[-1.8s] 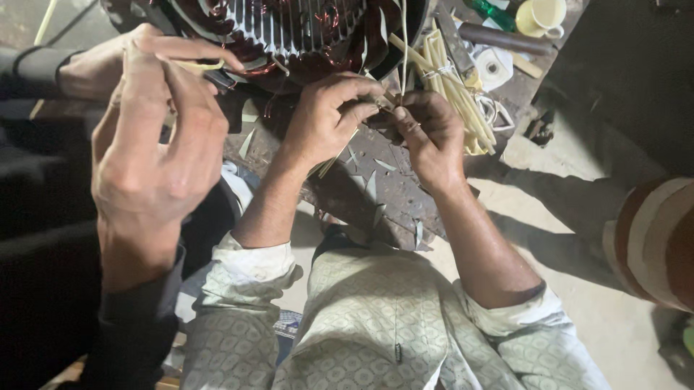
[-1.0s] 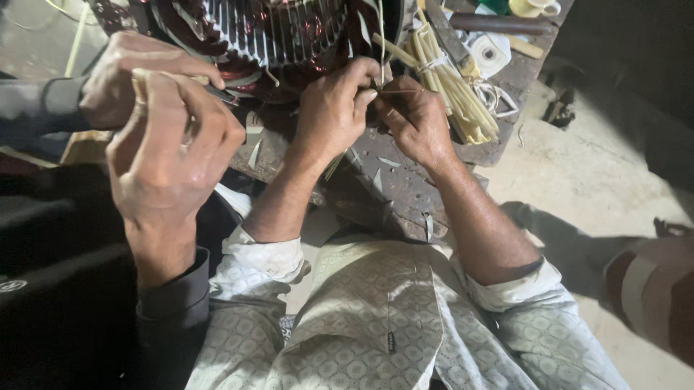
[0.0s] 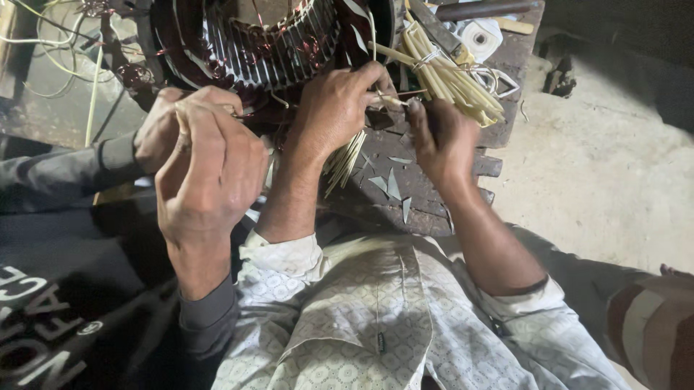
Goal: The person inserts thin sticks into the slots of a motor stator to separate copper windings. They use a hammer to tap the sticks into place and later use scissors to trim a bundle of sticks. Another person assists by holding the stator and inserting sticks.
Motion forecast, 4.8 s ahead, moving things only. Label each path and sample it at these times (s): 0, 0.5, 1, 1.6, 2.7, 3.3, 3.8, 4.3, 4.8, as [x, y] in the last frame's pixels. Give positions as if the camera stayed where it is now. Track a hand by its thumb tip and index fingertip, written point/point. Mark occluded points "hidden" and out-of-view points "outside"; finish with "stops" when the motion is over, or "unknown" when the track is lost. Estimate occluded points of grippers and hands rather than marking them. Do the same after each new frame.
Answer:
copper wire lead with yellow sleeve: [390, 100] [381, 94] [382, 97] [384, 99] [383, 100] [385, 96] [383, 87] [383, 87] hidden
left hand: [379, 94]/[382, 86] [372, 93]/[380, 81] [374, 94]/[378, 83] [373, 97]/[376, 84] [364, 105]/[373, 89] [370, 108]/[377, 93] [335, 91]/[326, 76] [389, 118]/[380, 100] [387, 104]/[399, 83]
right hand: [411, 103]/[408, 115] [387, 106]/[389, 100] [394, 106]/[395, 89] [388, 114]/[398, 100] [383, 112]/[385, 115] [379, 114]/[386, 120] [435, 75]/[459, 51] [436, 1]/[446, 3] outside

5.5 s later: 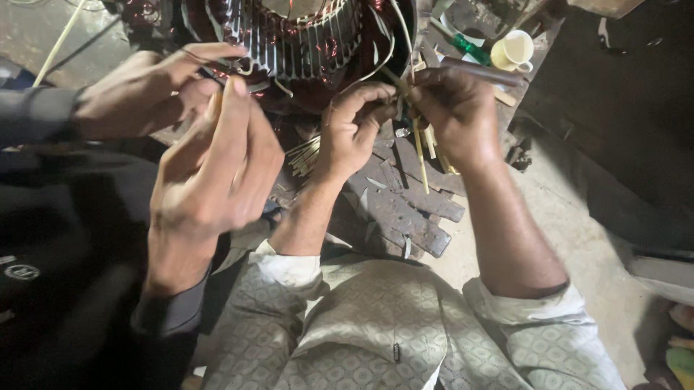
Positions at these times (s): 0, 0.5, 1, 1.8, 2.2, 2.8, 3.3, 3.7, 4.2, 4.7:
copper wire lead with thick cream sleeve: [397, 81] [403, 80] [412, 66] [404, 70] [404, 70] [401, 65] [401, 65] [398, 69] [405, 66] [399, 69]
left hand: [384, 110]/[388, 93] [387, 83]/[395, 59] [386, 83]/[397, 43] [389, 89]/[393, 61] [384, 95]/[392, 66] [384, 76]/[400, 51] [392, 67]/[402, 54] [388, 68]/[398, 56] [387, 73]/[401, 59] [377, 80]/[402, 58]
right hand: [419, 95]/[417, 84] [420, 96]/[411, 74] [423, 77]/[419, 54] [424, 82]/[416, 72] [422, 72]/[421, 76] [414, 59]/[405, 78] [434, 58]/[441, 57] [407, 76]/[417, 68] [436, 65]/[442, 47] [411, 75]/[414, 68]

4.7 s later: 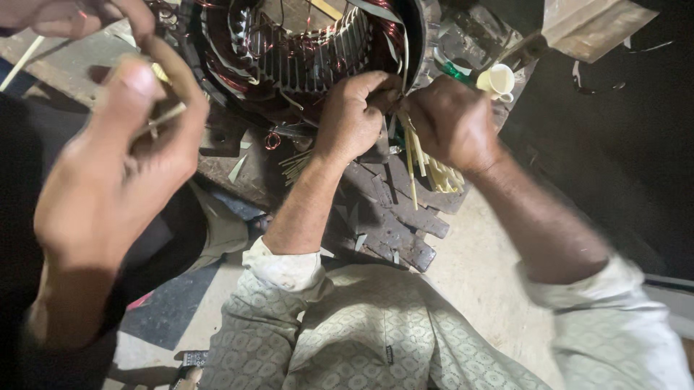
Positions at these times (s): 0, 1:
left hand: [377, 102]/[402, 85] [391, 93]/[401, 84]
right hand: [411, 101]/[414, 95] [435, 101]/[429, 97]

